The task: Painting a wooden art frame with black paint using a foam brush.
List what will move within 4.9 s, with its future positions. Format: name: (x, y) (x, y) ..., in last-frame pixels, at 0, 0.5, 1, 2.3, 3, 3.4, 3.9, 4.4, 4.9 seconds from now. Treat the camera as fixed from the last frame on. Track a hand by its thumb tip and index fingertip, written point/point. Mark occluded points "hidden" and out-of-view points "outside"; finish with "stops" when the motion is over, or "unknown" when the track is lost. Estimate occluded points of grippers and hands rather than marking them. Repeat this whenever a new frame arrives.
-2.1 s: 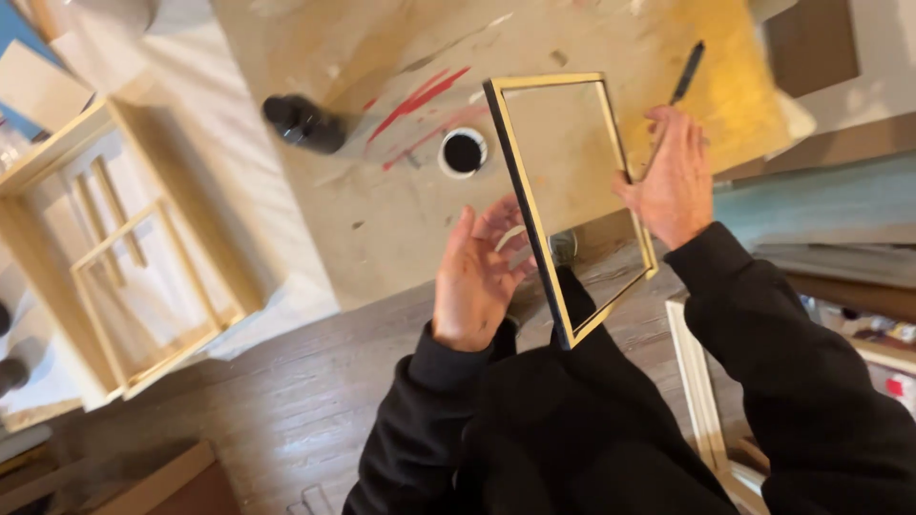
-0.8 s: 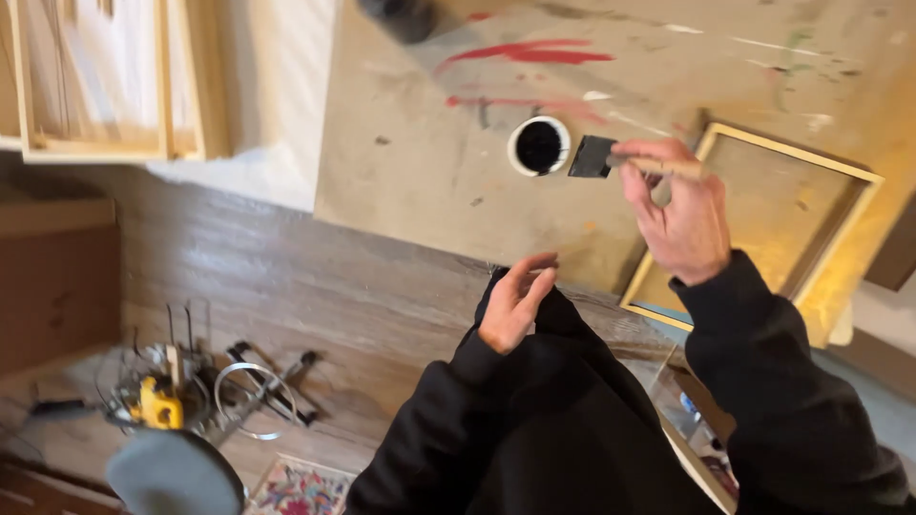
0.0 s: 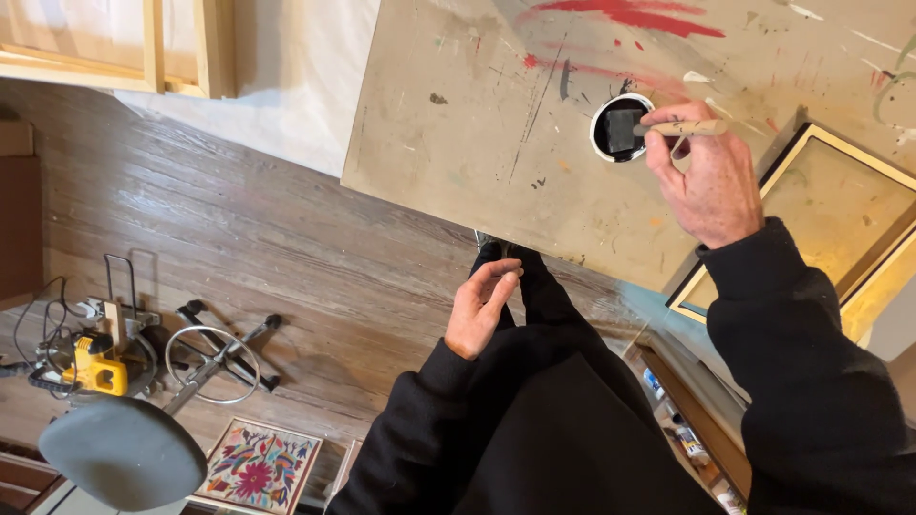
foam brush with wooden handle: (664, 129) (899, 189) outside (890, 388) (871, 390) (879, 388) (884, 377) (876, 373) (890, 373)
left hand: (512, 278)/(518, 263) (569, 275)/(570, 254) (635, 263)/(647, 242) (617, 258)/(634, 237) (615, 255)/(632, 235) (611, 255)/(629, 234) stops
right hand: (647, 136)/(654, 124) (881, 193)/(882, 198) outside/(911, 375) (871, 382)/(883, 381) (855, 386)/(871, 385) (856, 382)/(873, 380) (874, 370)/(885, 362) (856, 373)/(867, 367) (874, 369)/(886, 363)

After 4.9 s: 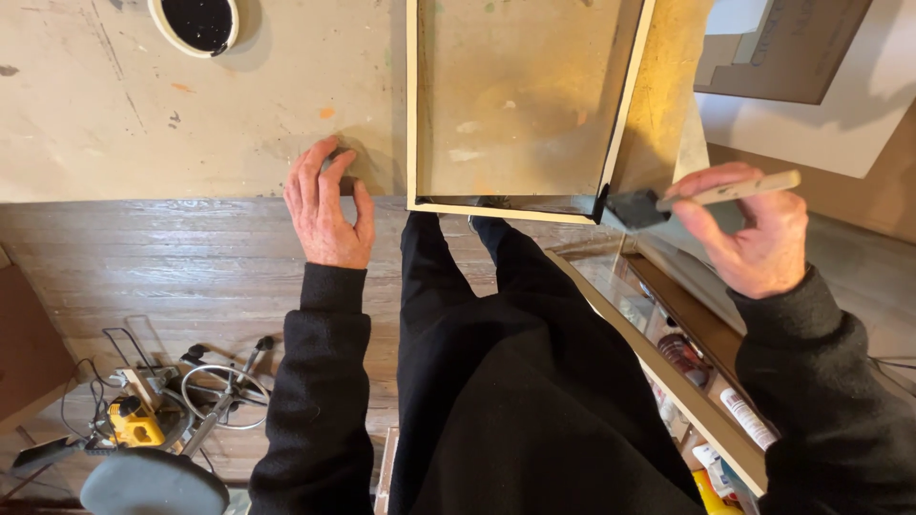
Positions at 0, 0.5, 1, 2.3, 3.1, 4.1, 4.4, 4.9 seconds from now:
foam brush with wooden handle: (700, 196) (675, 182) (682, 149) outside outside outside outside (703, 37)
left hand: (355, 185)/(348, 155) (354, 186)/(346, 155) (354, 187)/(345, 157) (349, 191)/(341, 162) (350, 193)/(341, 163) (346, 194)/(338, 164) stops
right hand: (681, 199)/(695, 185) (661, 184)/(670, 175) (672, 155)/(679, 143) outside outside outside outside (681, 46)/(693, 27)

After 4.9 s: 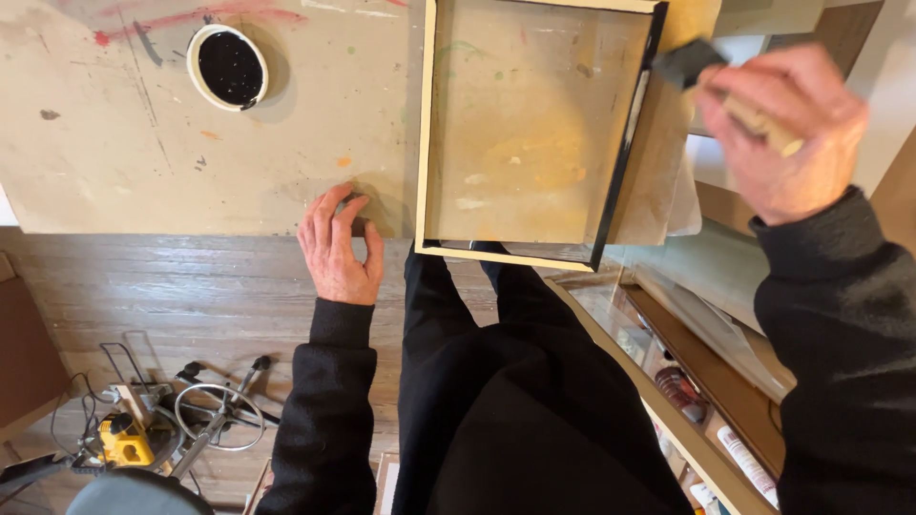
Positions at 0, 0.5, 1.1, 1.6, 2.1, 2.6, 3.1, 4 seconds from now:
foam brush with wooden handle: (724, 97) (721, 88) (676, 190) (674, 180) (693, 242) (675, 216) (704, 162) (679, 169)
right hand: (703, 103)/(715, 88) (700, 97)/(709, 83) (664, 191)/(673, 172) (668, 169)/(680, 153) (670, 252)/(671, 238) (656, 232)/(658, 219) (673, 190)/(678, 182) (661, 187)/(662, 175)

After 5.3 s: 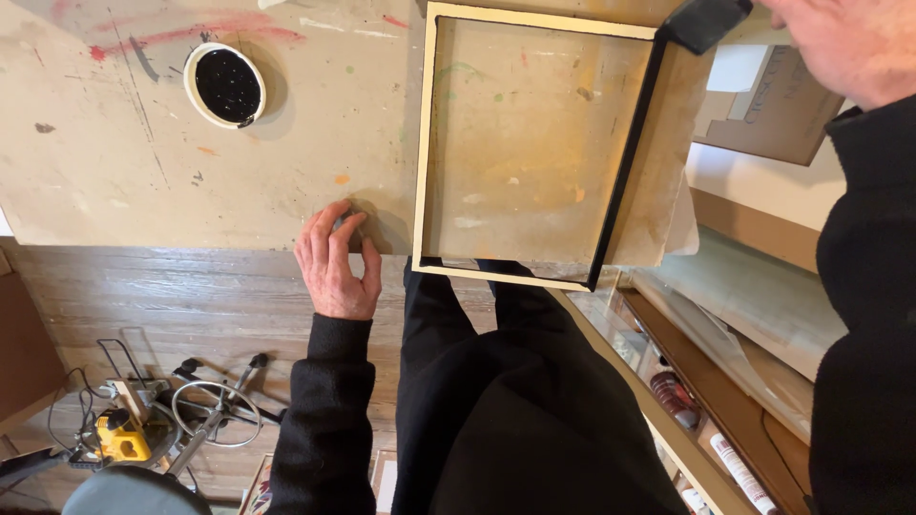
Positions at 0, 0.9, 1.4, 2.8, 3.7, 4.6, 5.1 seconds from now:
foam brush with wooden handle: (741, 6) (251, 30) (265, 31) (255, 36) (494, 318) (449, 304) (447, 300)
left hand: (364, 239)/(358, 213) (270, 234)/(239, 194) (283, 121)/outside (282, 108)/outside (321, 232)/(335, 204) (351, 220)/(379, 193) (348, 219)/(379, 191)
right hand: (773, 4)/(772, 24) (244, 41)/(249, 32) (243, 19)/(264, 25) (232, 32)/(246, 36) (494, 312)/(491, 311) (444, 288)/(453, 292) (443, 285)/(453, 291)

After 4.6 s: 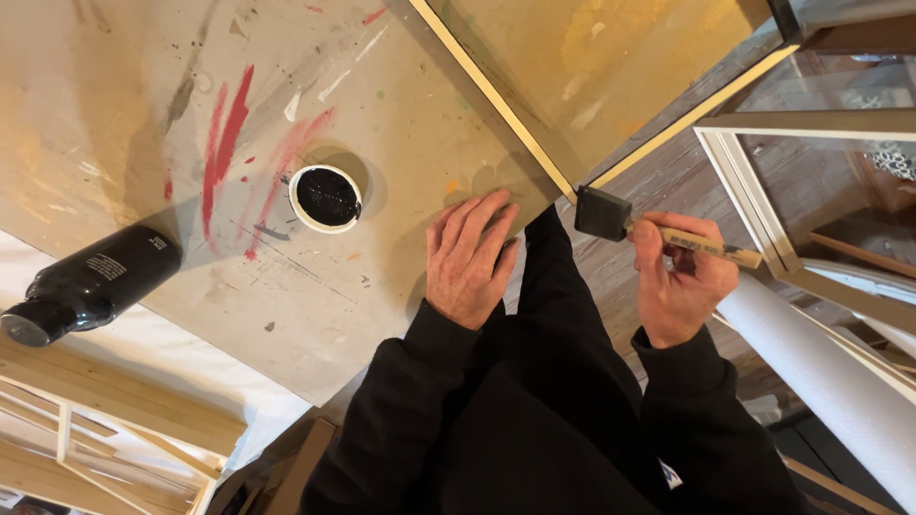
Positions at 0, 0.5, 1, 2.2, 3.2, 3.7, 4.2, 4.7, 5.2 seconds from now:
foam brush with wooden handle: (664, 233) (658, 231) (673, 220) (758, 156) (824, 121) (809, 103) (790, 125) (823, 103) (740, 150)
left hand: (513, 245)/(512, 206) (510, 247)/(510, 205) (507, 247)/(508, 205) (508, 231)/(508, 195) stops
right hand: (644, 225)/(656, 220) (640, 224)/(656, 219) (654, 212)/(667, 209) (736, 144)/(746, 147) (789, 122)/(834, 97) (778, 110)/(814, 89) (768, 133)/(799, 102) (792, 111)/(824, 86) (729, 156)/(752, 128)

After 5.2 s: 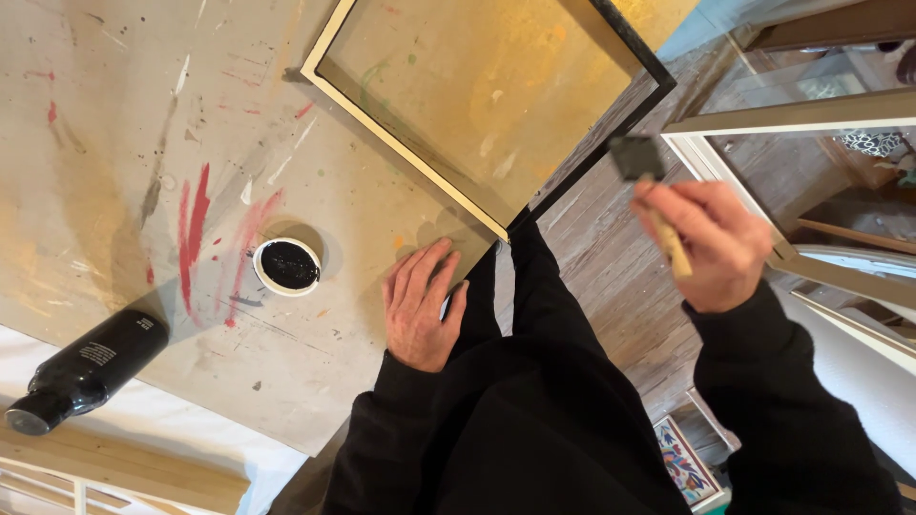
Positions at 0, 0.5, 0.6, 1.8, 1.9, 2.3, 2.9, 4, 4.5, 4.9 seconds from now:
foam brush with wooden handle: (653, 202) (639, 225) (682, 193) (591, 277) (565, 298) (550, 310) (571, 301) (336, 325) (332, 315) (339, 301)
left hand: (461, 286)/(454, 254) (449, 314)/(441, 286) (442, 323)/(433, 297) (420, 345)/(414, 324) (420, 345)/(414, 325) (418, 344)/(413, 323) (417, 345)/(411, 324) (378, 302)/(266, 306) (378, 295)/(272, 306) (382, 296)/(276, 305)
right hand: (647, 205)/(656, 184) (629, 219)/(641, 204) (662, 199)/(672, 180) (576, 285)/(588, 269) (560, 293)/(567, 279) (552, 309)/(555, 293) (554, 304)/(562, 291) (352, 337)/(315, 330) (336, 321)/(318, 314) (333, 305)/(335, 298)

